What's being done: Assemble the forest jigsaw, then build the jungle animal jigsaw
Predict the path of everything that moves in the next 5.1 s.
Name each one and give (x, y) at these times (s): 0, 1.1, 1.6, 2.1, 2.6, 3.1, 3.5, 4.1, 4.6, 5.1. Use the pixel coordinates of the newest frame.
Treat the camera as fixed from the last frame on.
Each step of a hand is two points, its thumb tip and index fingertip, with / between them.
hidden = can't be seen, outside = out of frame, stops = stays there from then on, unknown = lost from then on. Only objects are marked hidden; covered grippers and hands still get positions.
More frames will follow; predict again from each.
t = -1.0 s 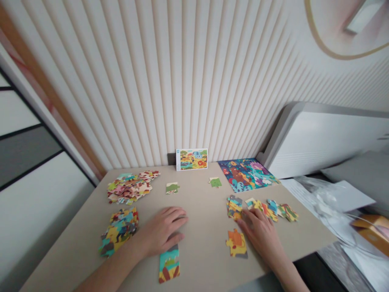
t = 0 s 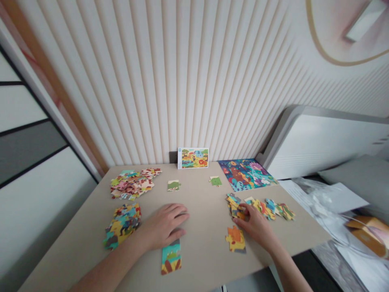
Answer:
tree trunk puzzle piece: (240, 214) (177, 202) (176, 201) (175, 197) stops
left hand: (184, 232)/(191, 219) (164, 203)/(172, 191) (164, 203)/(172, 193) (164, 203)/(172, 192) (164, 203)/(173, 193) (164, 204)/(172, 193) (169, 200)/(172, 192) stops
right hand: (236, 217)/(240, 206) (179, 210)/(176, 207) (180, 207)/(176, 197) (178, 203)/(172, 198) (175, 204)/(171, 198) (179, 199)/(174, 194) (179, 199)/(175, 192) stops

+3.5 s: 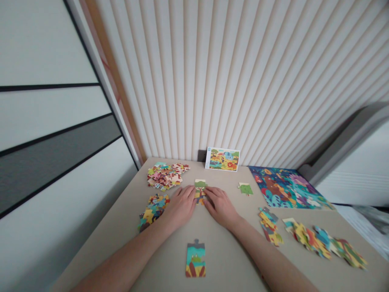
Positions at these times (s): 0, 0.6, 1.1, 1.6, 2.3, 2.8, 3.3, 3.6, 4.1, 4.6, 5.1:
yellow and brown puzzle piece: (272, 234) (272, 234) (272, 234) (272, 234) (272, 234) (272, 234) (279, 235) (284, 237) (288, 240) (227, 209) (224, 211)
right hand: (206, 200)/(202, 192) (205, 200)/(203, 189) (205, 200)/(203, 190) (205, 200)/(203, 190) (219, 203)/(213, 193) (290, 243)/(284, 238) (277, 242)/(277, 228) (282, 242)/(282, 226) (292, 236)/(291, 226) (228, 202)/(223, 195) (226, 216)/(221, 202)

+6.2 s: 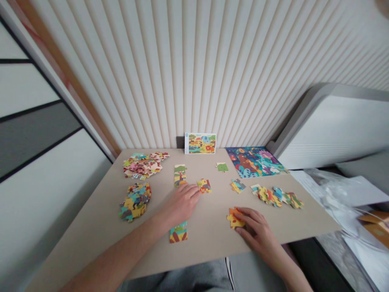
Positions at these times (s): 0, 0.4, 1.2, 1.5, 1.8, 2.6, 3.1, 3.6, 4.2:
yellow and brown puzzle piece: (204, 186) (210, 191) (211, 192) (211, 191) (211, 191) (214, 193) (232, 204) stops
orange lion puzzle piece: (236, 218) (223, 215) (216, 208) (215, 206) (215, 206) (217, 209) (237, 224) (236, 228) (236, 228)
left hand: (196, 201)/(204, 195) (203, 210)/(212, 203) (202, 210)/(213, 202) (202, 210)/(212, 202) (202, 210)/(212, 202) (203, 210)/(213, 201) (198, 209)/(204, 204) (174, 242)/(185, 228) (172, 240)/(179, 224)
right hand: (239, 229)/(234, 215) (228, 224)/(222, 209) (222, 216)/(215, 208) (221, 217)/(214, 210) (220, 218)/(214, 209) (226, 220)/(217, 208) (248, 238)/(238, 222) (247, 204)/(241, 197) (240, 196)/(239, 189)

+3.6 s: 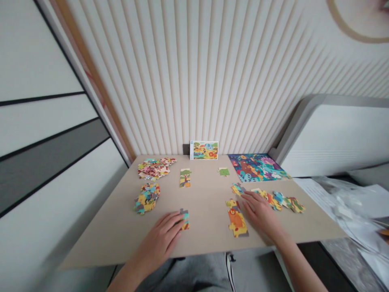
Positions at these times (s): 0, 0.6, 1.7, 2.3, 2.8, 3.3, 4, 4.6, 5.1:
blue, yellow and gray puzzle piece: (238, 189) (237, 192) (196, 194) (188, 190) (186, 190) stops
left hand: (178, 233)/(187, 222) (176, 232)/(183, 219) (180, 182)/(186, 179) (177, 186)/(184, 181) (182, 188)/(185, 185) (180, 187)/(185, 183) stops
right hand: (245, 204)/(240, 198) (239, 198)/(239, 191) (201, 200)/(197, 187) (190, 187)/(194, 187) (189, 190)/(195, 191) (189, 192)/(189, 189) (189, 194)/(189, 194) (200, 186)/(201, 191) (200, 187)/(201, 192)

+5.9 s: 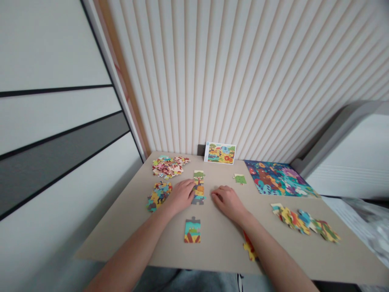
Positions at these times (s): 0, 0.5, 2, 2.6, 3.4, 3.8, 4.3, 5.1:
turquoise crocodile puzzle piece: (193, 231) (193, 232) (197, 211) stops
orange striped tiger puzzle piece: hidden hidden hidden (290, 218) (290, 218) (292, 218) (292, 220) (275, 229)
left hand: (194, 191)/(199, 185) (193, 191)/(198, 185) (194, 192)/(199, 186) (200, 202)/(200, 186) (200, 200)/(199, 184) (199, 196)/(199, 184) stops
right hand: (214, 194)/(212, 197) (192, 249)/(190, 223) (200, 223)/(195, 214) (275, 246)/(270, 237) (294, 239)/(291, 230) (294, 235)/(290, 224) (293, 232)/(293, 223) (285, 240)/(284, 227)

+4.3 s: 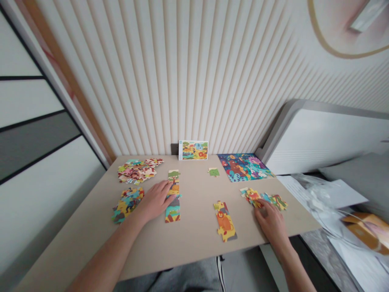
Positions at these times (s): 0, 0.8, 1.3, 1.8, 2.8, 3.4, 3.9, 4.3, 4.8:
orange striped tiger puzzle piece: (255, 200) (243, 210) stops
light blue and green puzzle piece: hidden (255, 198) (255, 200) (214, 186) (199, 184) stops
yellow and lime puzzle piece: hidden hidden hidden (250, 198) (250, 198) (250, 198) (257, 205) (265, 198) (268, 199)
right hand: (257, 209)/(257, 202) (251, 217)/(250, 206) (254, 209)/(258, 201) (219, 191)/(215, 182) (255, 198)/(256, 191) (259, 204)/(258, 194) (260, 203)/(259, 201) (270, 198)/(271, 199) (264, 199)/(264, 195)

